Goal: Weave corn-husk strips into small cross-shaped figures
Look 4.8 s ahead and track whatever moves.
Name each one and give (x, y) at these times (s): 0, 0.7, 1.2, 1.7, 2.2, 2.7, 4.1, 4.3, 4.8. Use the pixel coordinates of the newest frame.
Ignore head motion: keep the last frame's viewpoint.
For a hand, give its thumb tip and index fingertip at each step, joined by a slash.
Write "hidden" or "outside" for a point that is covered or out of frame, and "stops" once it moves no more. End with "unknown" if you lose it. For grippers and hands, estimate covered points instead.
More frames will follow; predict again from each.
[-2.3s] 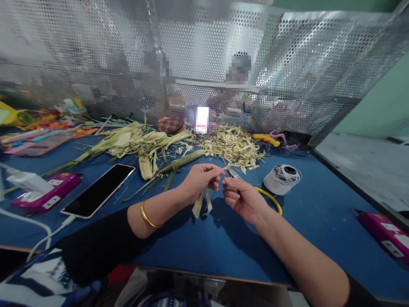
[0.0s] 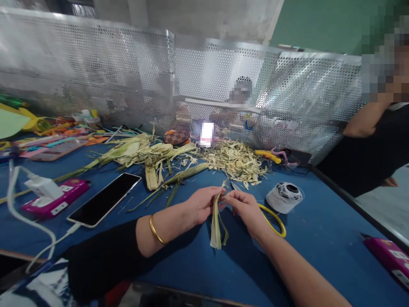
bundle of corn-husk strips: (217, 219) (208, 227) (209, 225) (204, 228) (203, 235) (196, 229) (200, 235) (200, 238) (197, 244)
left hand: (225, 190)/(224, 193) (226, 199)/(227, 202) (222, 193)/(223, 195) (219, 194)/(219, 197) (221, 200)/(221, 206) (217, 200)/(217, 204) (222, 200)/(219, 202) (223, 205)/(220, 210) (222, 216)/(224, 219)
right hand: (223, 196)/(226, 205) (229, 194)/(228, 196) (227, 195)/(228, 197) (230, 198)/(232, 203) (226, 197)/(227, 203) (223, 199)/(224, 206) (227, 205)/(230, 211) (226, 203)/(230, 210) (219, 200)/(222, 204)

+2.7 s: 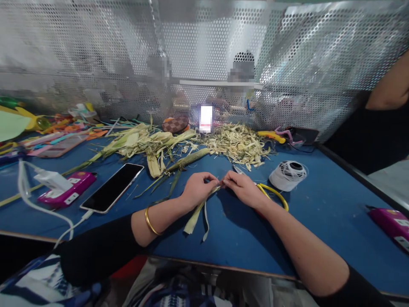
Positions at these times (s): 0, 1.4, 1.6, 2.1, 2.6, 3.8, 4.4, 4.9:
bundle of corn-husk strips: (199, 210) (204, 214) (204, 217) (201, 222) (203, 218) (203, 210) stops
left hand: (218, 183)/(219, 186) (223, 181)/(220, 184) (224, 187)/(222, 191) (223, 196)/(226, 199) (226, 185)/(222, 190) (223, 186)/(220, 184) (216, 181)/(219, 182) (220, 180)/(221, 183)
right hand: (224, 181)/(226, 187) (229, 186)/(232, 192) (227, 184)/(232, 191) (220, 182)/(223, 185) (230, 176)/(229, 178) (223, 186)/(219, 178) (222, 184)/(219, 179) (220, 184)/(217, 175)

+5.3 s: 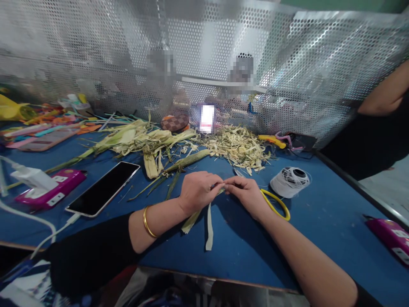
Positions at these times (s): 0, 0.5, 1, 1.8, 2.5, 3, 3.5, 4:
bundle of corn-husk strips: (203, 213) (205, 205) (204, 202) (209, 207) (203, 215) stops
left hand: (222, 184)/(222, 187) (213, 180)/(212, 185) (211, 182)/(211, 187) (222, 179)/(214, 184) (223, 184)/(217, 191) (222, 192)/(223, 190) (226, 188)/(223, 193) (225, 186)/(222, 188)
right hand: (224, 186)/(222, 187) (230, 182)/(231, 187) (229, 181)/(231, 190) (228, 179)/(231, 188) (225, 188)/(228, 195) (226, 184)/(230, 193) (227, 188)/(221, 182) (225, 186)/(226, 191)

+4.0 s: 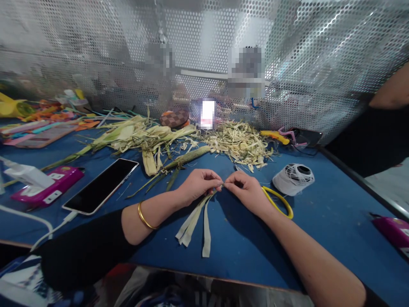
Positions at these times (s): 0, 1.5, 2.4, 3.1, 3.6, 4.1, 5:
bundle of corn-husk strips: (201, 213) (203, 213) (204, 208) (202, 202) (207, 215) (211, 209) (197, 201)
left hand: (225, 183)/(222, 185) (216, 181)/(220, 182) (222, 180)/(220, 185) (221, 176)/(214, 181) (225, 180)/(218, 184) (227, 180)/(218, 181) (224, 176)/(219, 180)
right hand: (226, 183)/(226, 189) (222, 186)/(221, 179) (223, 181)/(225, 187) (228, 177)/(229, 185) (224, 181)/(226, 189) (223, 181)/(226, 189) (224, 188)/(219, 191)

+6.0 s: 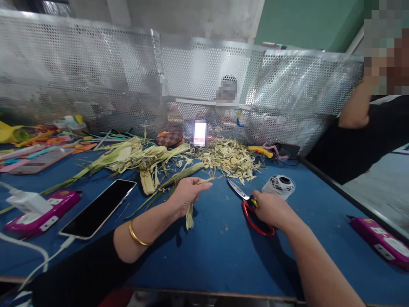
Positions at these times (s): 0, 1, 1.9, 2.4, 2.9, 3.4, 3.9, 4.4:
bundle of corn-husk strips: (190, 207) hidden (188, 180) (189, 180) (191, 180) (192, 181) (193, 181) (190, 199)
red and yellow handled scissors: (251, 206) (239, 198) (230, 213) (228, 212) (232, 210) (232, 209) (234, 209) (241, 202)
right hand: (260, 207)/(254, 201) (246, 185)/(227, 193) (232, 191)/(214, 211) (228, 192)/(210, 209) (232, 190)/(215, 208) (231, 191)/(217, 208) (232, 191)/(218, 208) (231, 198)/(236, 197)

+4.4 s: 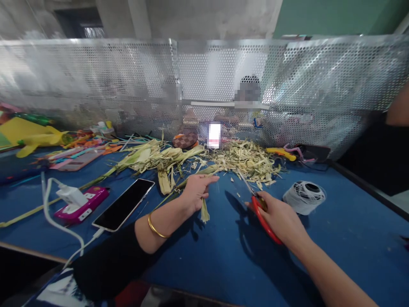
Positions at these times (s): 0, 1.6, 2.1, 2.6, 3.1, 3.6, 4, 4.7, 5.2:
bundle of corn-husk strips: (204, 201) (228, 202) (244, 174) (241, 176) (234, 179) (240, 185) (239, 180) (227, 184) (224, 193)
red and yellow handled scissors: (259, 208) (251, 211) stops
left hand: (222, 178)/(211, 181) (223, 181)/(228, 188) (238, 192)/(241, 193) (241, 193)/(240, 200) (240, 193)/(239, 200) (235, 196)/(244, 199) (228, 190)/(234, 192) (224, 188)/(227, 190) (224, 182)/(230, 186)
right hand: (248, 203)/(253, 203) (232, 192)/(223, 193) (237, 177)/(236, 183) (236, 177)/(235, 183) (234, 178)/(236, 185) (235, 182)/(240, 189) (266, 173)/(264, 173) (235, 188)/(234, 182) (225, 209)/(220, 208)

